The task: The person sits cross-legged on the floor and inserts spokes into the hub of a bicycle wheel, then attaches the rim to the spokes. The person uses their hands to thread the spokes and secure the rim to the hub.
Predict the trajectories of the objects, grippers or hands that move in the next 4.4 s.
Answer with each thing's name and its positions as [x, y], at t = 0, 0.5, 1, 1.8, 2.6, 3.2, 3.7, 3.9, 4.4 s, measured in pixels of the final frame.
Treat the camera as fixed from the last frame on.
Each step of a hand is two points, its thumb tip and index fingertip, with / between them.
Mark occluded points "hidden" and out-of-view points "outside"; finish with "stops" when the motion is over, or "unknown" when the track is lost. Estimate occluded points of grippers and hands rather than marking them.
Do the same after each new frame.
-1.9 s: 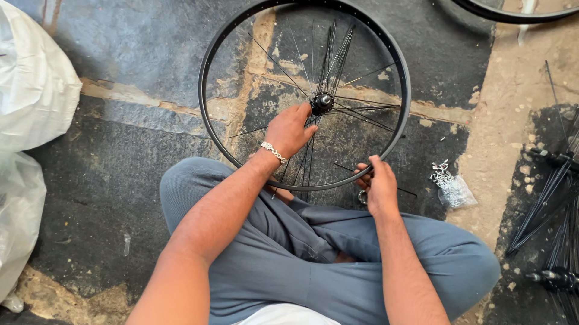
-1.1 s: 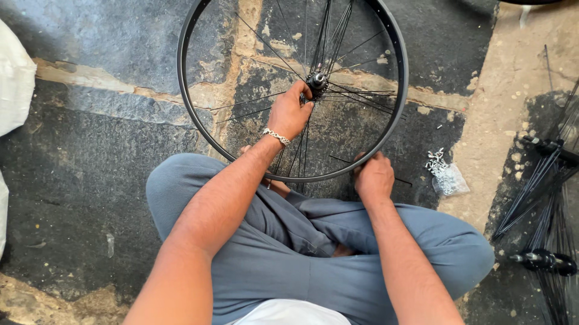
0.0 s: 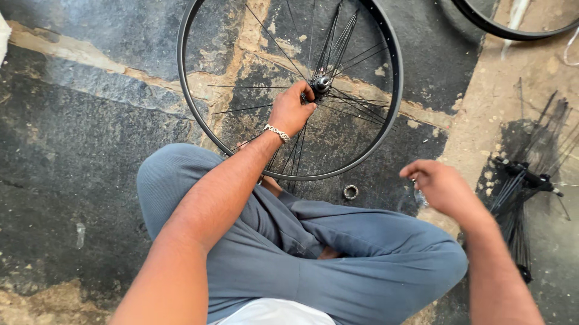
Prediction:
black hub with spokes: [320, 86] [304, 73] [308, 80] [312, 78] [312, 60] [317, 58] [314, 51] [313, 48] [315, 43]
single black spoke: [395, 123] [398, 85] [361, 50] hidden hidden hidden hidden hidden hidden
left hand: [314, 106]/[309, 98] [299, 92]/[295, 84] [303, 98]/[298, 90] [313, 94]/[308, 83] [308, 81]/[302, 73] [312, 80]/[304, 76] [311, 74]/[300, 73] [311, 71]/[298, 71] [314, 67]/[300, 67]
right hand: [419, 176]/[403, 173] [363, 70]/[352, 80] [324, 57]/[323, 74] [333, 61]/[342, 66] [389, 133]/[390, 133] [309, 89]/[316, 86] [312, 93]/[312, 94] [304, 95]/[303, 93] [306, 94]/[306, 90]

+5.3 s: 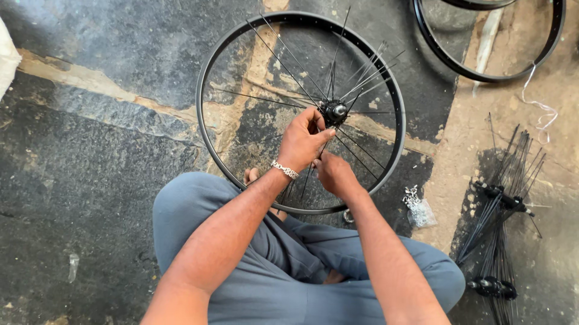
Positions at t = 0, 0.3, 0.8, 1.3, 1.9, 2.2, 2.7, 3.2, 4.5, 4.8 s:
black hub with spokes: [334, 112] [332, 113] [331, 114] [337, 110] [331, 118] [322, 122] [327, 130] [325, 132] [351, 127] [349, 133]
left hand: [334, 131]/[320, 130] [332, 133]/[319, 131] [330, 136]/[318, 129] [347, 120]/[348, 114] [358, 101]/[350, 101] [357, 106]/[350, 100] [360, 111]/[365, 107] [382, 151]/[391, 142] [353, 109]/[357, 106] [355, 115]/[360, 113]
right hand: [318, 162]/[320, 159] [329, 156]/[330, 157] [326, 147]/[323, 140] [328, 152]/[326, 147] [328, 162]/[328, 148] [334, 161]/[332, 151] [336, 164]/[332, 156] [319, 162]/[324, 154] [332, 163]/[334, 156] [317, 169]/[339, 154]

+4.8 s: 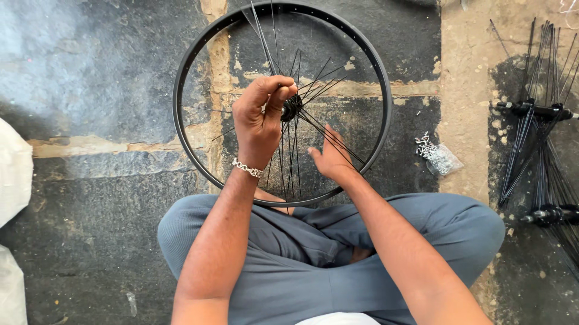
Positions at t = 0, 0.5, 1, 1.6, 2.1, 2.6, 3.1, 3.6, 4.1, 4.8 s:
black hub with spokes: [289, 107] [278, 106] [259, 107] [260, 111] [264, 111] [264, 113] [259, 112] [275, 115] [292, 118] [316, 124]
left hand: [288, 86]/[290, 81] [273, 82]/[272, 77] [254, 80]/[253, 76] [266, 88]/[263, 79] [270, 89]/[265, 81] [263, 85]/[260, 79] [262, 82]/[260, 78] [308, 108]/[312, 92] [316, 124]/[332, 105] [322, 137]/[317, 100]
right hand: [311, 148]/[329, 125] [315, 136]/[313, 124] [311, 129]/[306, 125] [311, 122]/[312, 120] [313, 125]/[315, 122] [318, 130]/[314, 124] [324, 127]/[320, 120] [322, 149]/[326, 136] [313, 116]/[311, 110] [345, 142]/[347, 138]

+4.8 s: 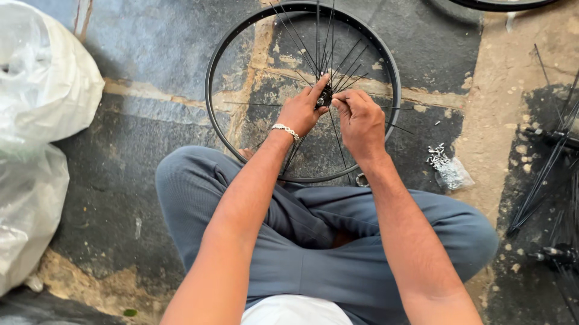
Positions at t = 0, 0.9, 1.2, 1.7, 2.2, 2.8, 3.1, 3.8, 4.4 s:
black hub with spokes: [323, 96] [330, 100] [332, 101] [333, 101] [330, 97] [316, 101] [312, 101] [313, 97] [317, 94]
left hand: [327, 110]/[328, 72] [330, 110]/[329, 86] [332, 111]/[331, 84] [334, 110]/[333, 84] [332, 104]/[331, 80] [328, 104]/[319, 85] [328, 102]/[323, 85] [326, 106]/[322, 96] [320, 108]/[319, 96]
right hand: [334, 99]/[337, 96] [332, 108]/[335, 107] [331, 101]/[335, 101] [335, 105]/[338, 104] [339, 108]/[342, 107] [314, 111]/[312, 103] [313, 110]/[316, 104] [310, 114]/[318, 105] [310, 103]/[317, 94]

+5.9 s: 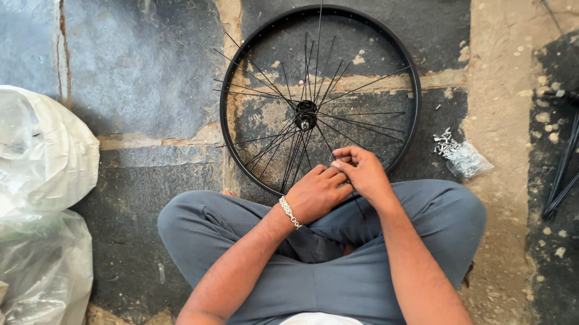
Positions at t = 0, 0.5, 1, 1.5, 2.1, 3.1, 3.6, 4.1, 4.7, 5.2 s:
black hub with spokes: [306, 116] [306, 115] [309, 111] [312, 112] [315, 111] [316, 111] [320, 109] [325, 107] stops
left hand: [343, 195]/[343, 192] [300, 143]/[296, 123] [313, 135]/[307, 116] [315, 133]/[307, 112] [303, 123]/[308, 114] [304, 117]/[304, 106] [295, 110]/[299, 102] [303, 100]/[303, 103] [305, 99]/[303, 99] [289, 95]/[295, 92]
right hand: [333, 161]/[331, 152] [341, 166]/[342, 155] [358, 143]/[356, 138] [319, 138]/[326, 121] [314, 130]/[315, 127] [312, 122]/[314, 115] [316, 115]/[317, 113] [326, 113]/[325, 110] [323, 113]/[326, 113] [325, 112]/[331, 113]

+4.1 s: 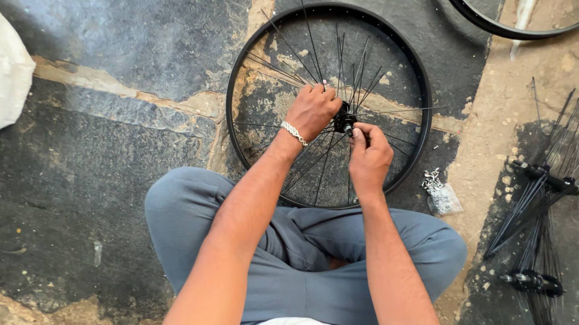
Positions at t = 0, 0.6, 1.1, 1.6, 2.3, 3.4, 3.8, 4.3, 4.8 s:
black hub with spokes: [343, 117] [341, 116] [342, 116] [342, 117] [335, 112] stops
left hand: [330, 105]/[330, 108] [328, 103]/[326, 103] [312, 93]/[318, 92] [321, 97]/[317, 96] [313, 93]/[311, 91] [298, 78]/[299, 74] [294, 81]/[293, 76] [290, 78]/[292, 72] [285, 84]/[286, 82]
right hand: [357, 128]/[356, 125] [351, 127]/[354, 127] [354, 126]/[358, 128] [353, 131]/[358, 125] [337, 131]/[350, 131] [339, 133]/[349, 137] [337, 130]/[346, 136] [339, 129]/[348, 132] [341, 131]/[350, 133]

